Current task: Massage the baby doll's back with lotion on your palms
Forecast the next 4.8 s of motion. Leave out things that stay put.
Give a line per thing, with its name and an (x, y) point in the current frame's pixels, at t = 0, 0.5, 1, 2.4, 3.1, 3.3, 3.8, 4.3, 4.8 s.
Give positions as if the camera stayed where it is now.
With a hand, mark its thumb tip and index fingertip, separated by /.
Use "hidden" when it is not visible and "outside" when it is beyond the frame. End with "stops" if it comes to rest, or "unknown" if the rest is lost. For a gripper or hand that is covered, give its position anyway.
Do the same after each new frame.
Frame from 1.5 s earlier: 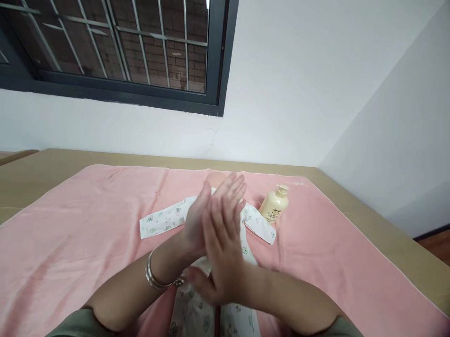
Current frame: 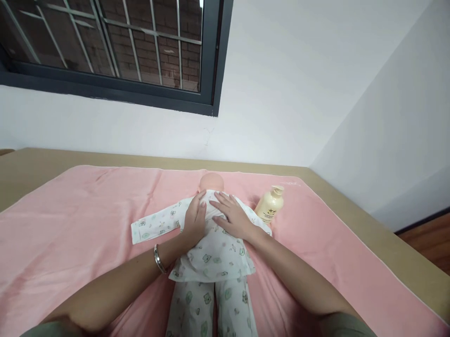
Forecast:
left hand: (203, 200)/(205, 190) (203, 202)/(206, 192) (203, 203)/(201, 191) (206, 205)/(208, 196) (205, 200)/(205, 193) (207, 205)/(205, 195) (208, 199)/(207, 198) (205, 197)/(203, 196) (206, 201)/(207, 199)
right hand: (212, 214)/(208, 200) (216, 220)/(212, 203) (219, 245)/(207, 229) (217, 198)/(225, 192) (213, 207)/(220, 197) (216, 201)/(221, 197) (216, 201)/(221, 196) (213, 207)/(219, 196) (211, 210)/(217, 197)

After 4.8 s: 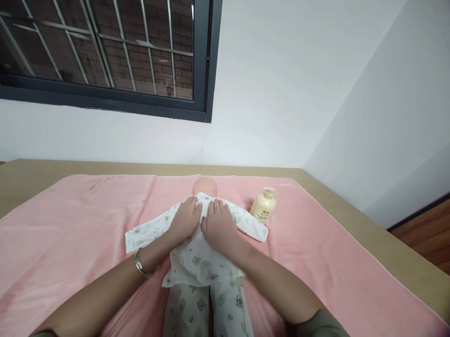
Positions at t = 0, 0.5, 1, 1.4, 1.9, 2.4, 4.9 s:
left hand: (201, 204)/(202, 203) (194, 214)/(192, 197) (193, 208)/(195, 197) (208, 183)/(211, 182) (249, 184)/(260, 187) (217, 188)/(241, 192) (197, 188)/(216, 180)
right hand: (206, 214)/(212, 200) (203, 210)/(204, 191) (199, 217)/(198, 200) (243, 193)/(229, 178) (262, 195)/(263, 190) (238, 189)/(239, 166) (217, 188)/(231, 165)

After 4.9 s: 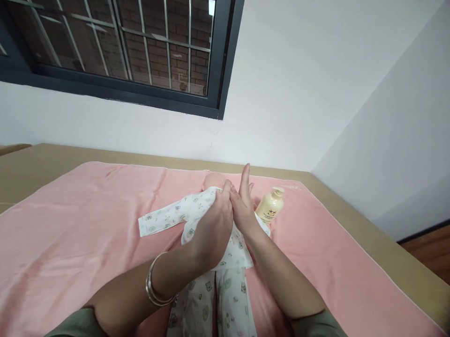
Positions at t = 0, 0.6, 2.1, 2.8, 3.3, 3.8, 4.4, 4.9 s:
left hand: (212, 182)/(228, 177) (200, 173)/(206, 167) (201, 195)/(205, 188) (208, 200)/(211, 191) (207, 197)/(210, 190) (209, 198)/(209, 190) (210, 199)/(211, 191) (215, 212)/(215, 198)
right hand: (230, 184)/(243, 163) (220, 189)/(231, 169) (221, 227)/(215, 213) (218, 205)/(220, 194) (214, 207)/(216, 195) (214, 207)/(214, 196) (220, 199)/(219, 191) (223, 197)/(226, 191)

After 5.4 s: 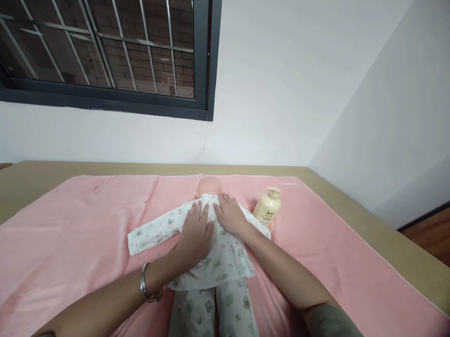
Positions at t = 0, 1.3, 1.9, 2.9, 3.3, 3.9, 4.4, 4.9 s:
left hand: (209, 220)/(208, 204) (206, 210)/(206, 200) (204, 205)/(206, 196) (198, 210)/(189, 194) (205, 211)/(203, 197) (251, 184)/(260, 188) (225, 198)/(243, 201) (204, 180)/(232, 180)
right hand: (215, 204)/(218, 195) (212, 212)/(216, 201) (215, 212)/(212, 206) (203, 215)/(203, 199) (220, 209)/(217, 195) (278, 199)/(270, 200) (245, 192)/(244, 183) (210, 220)/(208, 188)

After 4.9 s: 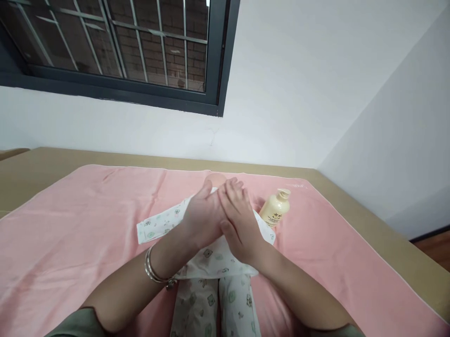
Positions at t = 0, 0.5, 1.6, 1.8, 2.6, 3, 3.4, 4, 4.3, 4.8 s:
right hand: (220, 220)/(219, 187) (201, 255)/(201, 207) (210, 208)/(211, 194) (208, 224)/(206, 205) (229, 217)/(228, 200) (220, 211)/(219, 198) (218, 216)/(216, 203) (218, 207)/(219, 196) (214, 215)/(218, 200) (216, 213)/(214, 200)

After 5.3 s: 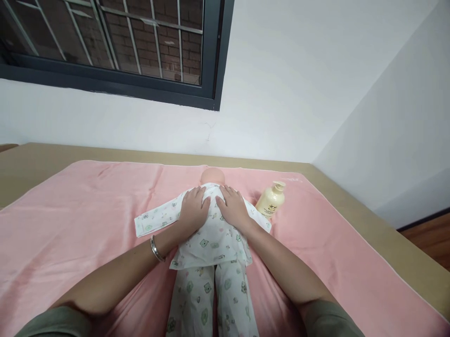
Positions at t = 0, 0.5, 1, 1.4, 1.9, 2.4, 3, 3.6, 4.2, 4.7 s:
left hand: (209, 199)/(209, 190) (206, 197)/(207, 188) (207, 200)/(207, 191) (206, 199)/(209, 192) (207, 202)/(208, 190) (201, 193)/(201, 188) (204, 195)/(205, 189) (204, 198)/(206, 189) stops
right hand: (217, 195)/(219, 186) (211, 206)/(211, 194) (216, 201)/(217, 190) (213, 211)/(213, 193) (220, 197)/(219, 187) (209, 210)/(211, 195) (218, 201)/(219, 190) (219, 198)/(219, 188) (211, 205)/(206, 193) (212, 204)/(209, 191)

